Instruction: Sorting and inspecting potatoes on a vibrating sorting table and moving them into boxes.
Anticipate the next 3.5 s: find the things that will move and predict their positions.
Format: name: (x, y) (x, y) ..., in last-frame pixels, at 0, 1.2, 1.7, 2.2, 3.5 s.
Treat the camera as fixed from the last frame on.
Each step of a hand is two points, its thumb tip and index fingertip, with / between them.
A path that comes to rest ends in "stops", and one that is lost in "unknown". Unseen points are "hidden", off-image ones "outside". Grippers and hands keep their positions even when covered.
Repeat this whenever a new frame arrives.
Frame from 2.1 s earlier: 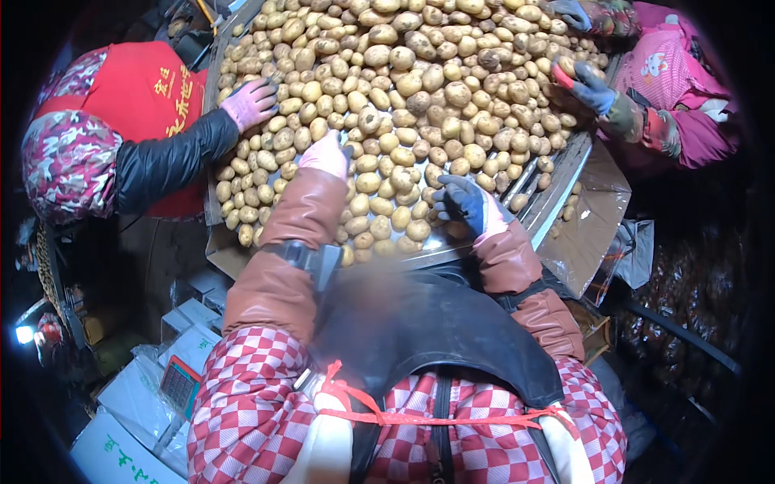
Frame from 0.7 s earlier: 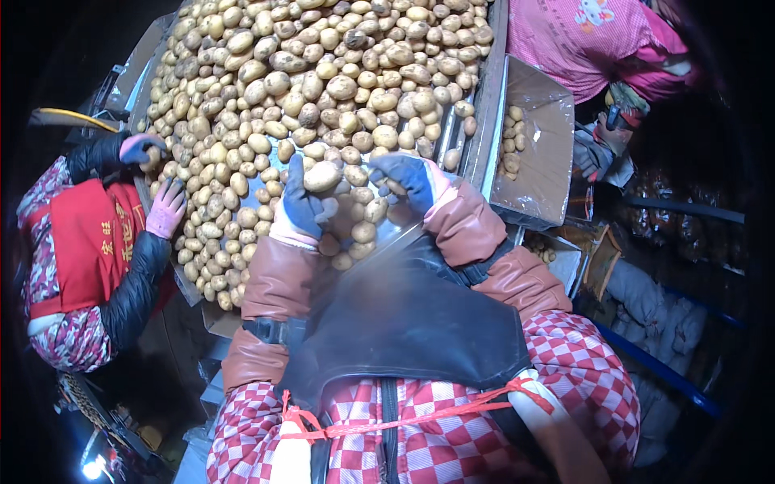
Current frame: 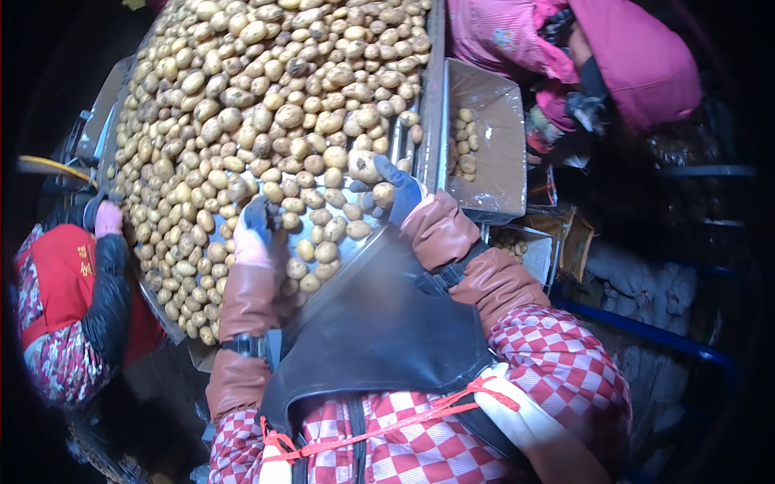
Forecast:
left hand: (277, 214)/(269, 200) (235, 264)/(235, 256) (272, 299)/(251, 281) (222, 255)/(211, 242) (232, 302)/(224, 301)
right hand: (380, 156)/(359, 172) (549, 164)/(543, 160) (360, 201)/(357, 209) (281, 287)/(272, 273) (312, 181)/(290, 162)

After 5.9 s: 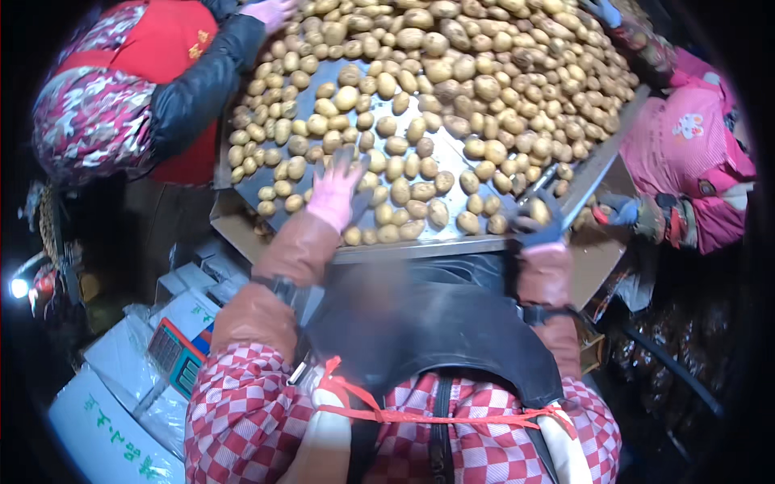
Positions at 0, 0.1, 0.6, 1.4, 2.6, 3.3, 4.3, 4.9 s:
oval yellow potato: (538, 212) (572, 244) hidden hidden hidden hidden hidden hidden
left hand: (364, 192)/(367, 158) (347, 220)/(345, 187) (313, 157)/(313, 142) (357, 225)/(364, 200) (367, 203)/(355, 173) (420, 186)/(419, 151) (435, 153)/(446, 147) (467, 178)/(462, 183)
right hand: (522, 204)/(517, 192) (578, 232)/(569, 220) (446, 201)/(449, 186) (502, 180)/(482, 180) (455, 202)/(444, 171) (498, 151)/(500, 135) (521, 179)/(501, 161) (559, 283)/(563, 267)

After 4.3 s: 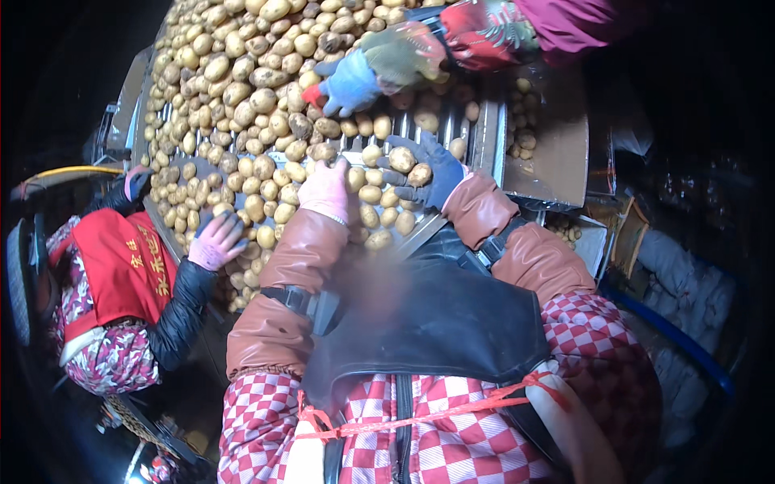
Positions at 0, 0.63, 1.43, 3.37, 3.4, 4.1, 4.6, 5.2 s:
handful of yellow potatoes: hidden hidden hidden (383, 207) (383, 207) (362, 211) (505, 163) hidden
left hand: (337, 180)/(345, 166) (366, 190)/(369, 194) (332, 227)/(316, 205) (278, 155)/(271, 147) (285, 165)/(280, 156) (267, 238)/(265, 226) (283, 270)/(268, 254) (291, 238)/(280, 221)
right hand: (413, 151)/(388, 147) (534, 206)/(529, 187) (526, 166)/(511, 162) (373, 172)/(354, 184) (368, 178)/(350, 184) (351, 184)/(327, 201) (481, 168)/(484, 142) (381, 191)/(367, 175)

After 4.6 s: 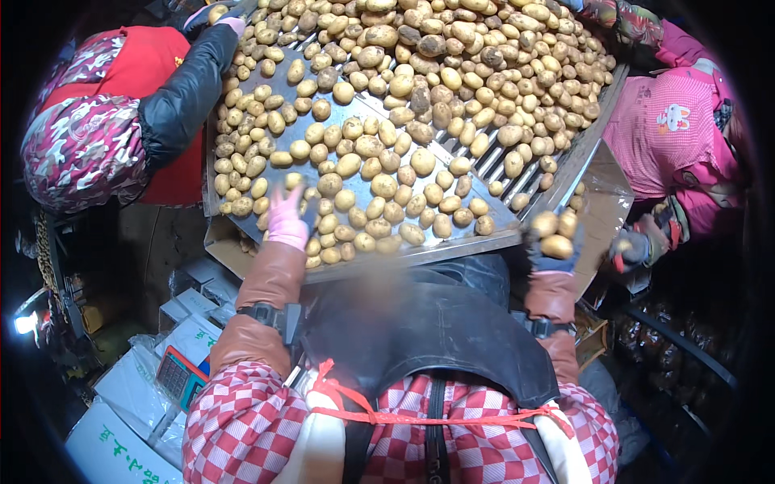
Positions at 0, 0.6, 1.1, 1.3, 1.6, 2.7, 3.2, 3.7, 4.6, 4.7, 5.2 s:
round tan potato: hidden hidden (417, 210) (434, 209) (445, 220) hidden hidden hidden hidden hidden hidden
left hand: (307, 204)/(304, 180) (341, 180)/(340, 159) (363, 159)/(377, 140) (370, 147)/(379, 135) (393, 169)/(379, 152) (400, 195)/(414, 165) (374, 183)/(370, 157) (358, 158)/(357, 130) (410, 184)/(420, 155) (400, 152)/(403, 122) (417, 183)/(429, 176)
right hand: (537, 226)/(548, 209) (458, 193)/(452, 173) (414, 204)/(400, 190) (435, 181)/(420, 192) (436, 194)/(415, 186) (443, 184)/(430, 190) (443, 200)/(435, 166) (478, 198)/(472, 185) (547, 304)/(542, 311) (554, 320)/(549, 324) (554, 283)/(559, 275)

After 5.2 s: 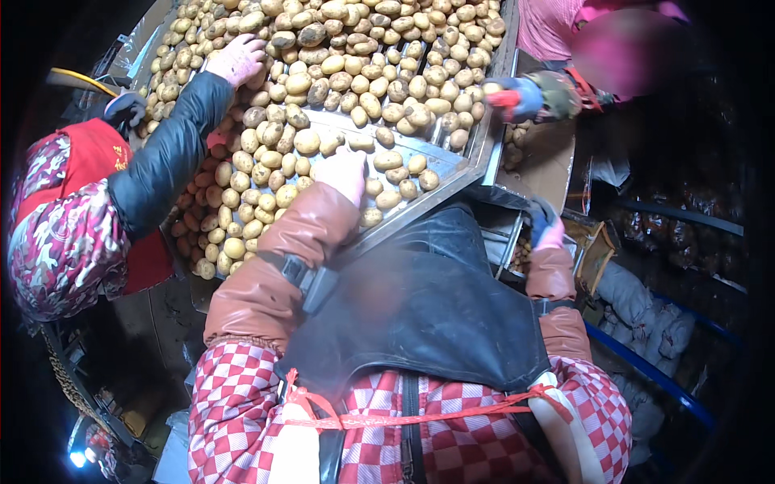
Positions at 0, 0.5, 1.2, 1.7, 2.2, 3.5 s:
small tan potato: hidden (468, 199) (545, 143) hidden hidden hidden
left hand: (352, 169)/(361, 157) (404, 188)/(416, 177) (386, 161)/(372, 142) (268, 182)/(240, 174) (287, 226)/(276, 214) (308, 233)/(300, 207)
right hand: (531, 206)/(534, 197) (456, 188)/(443, 176) (496, 177)/(483, 151) (439, 161)/(419, 170) (403, 165)/(392, 173) (385, 182)/(375, 173)

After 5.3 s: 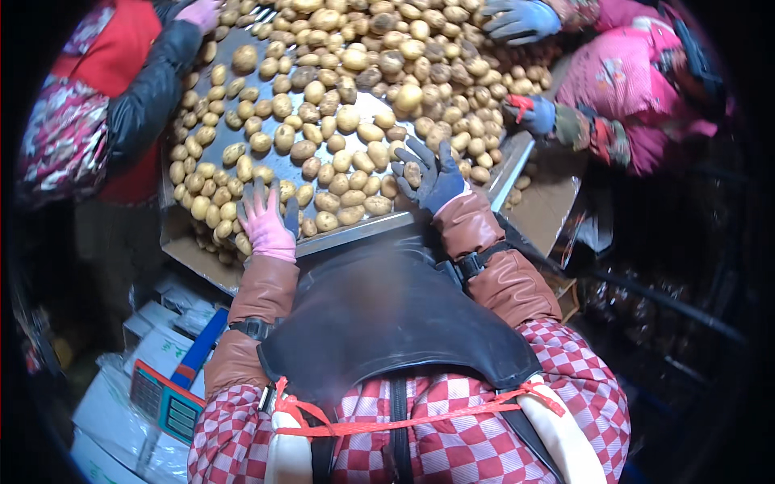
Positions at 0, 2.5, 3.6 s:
plastic-lined cardboard box of potatoes: (197, 246) (197, 246) (218, 263)
left hand: (293, 205)/(277, 182) (235, 292)/(222, 293) (252, 290)/(257, 295)
right hand: (447, 142)/(409, 142) (357, 251)/(359, 246) (310, 244)/(314, 241)

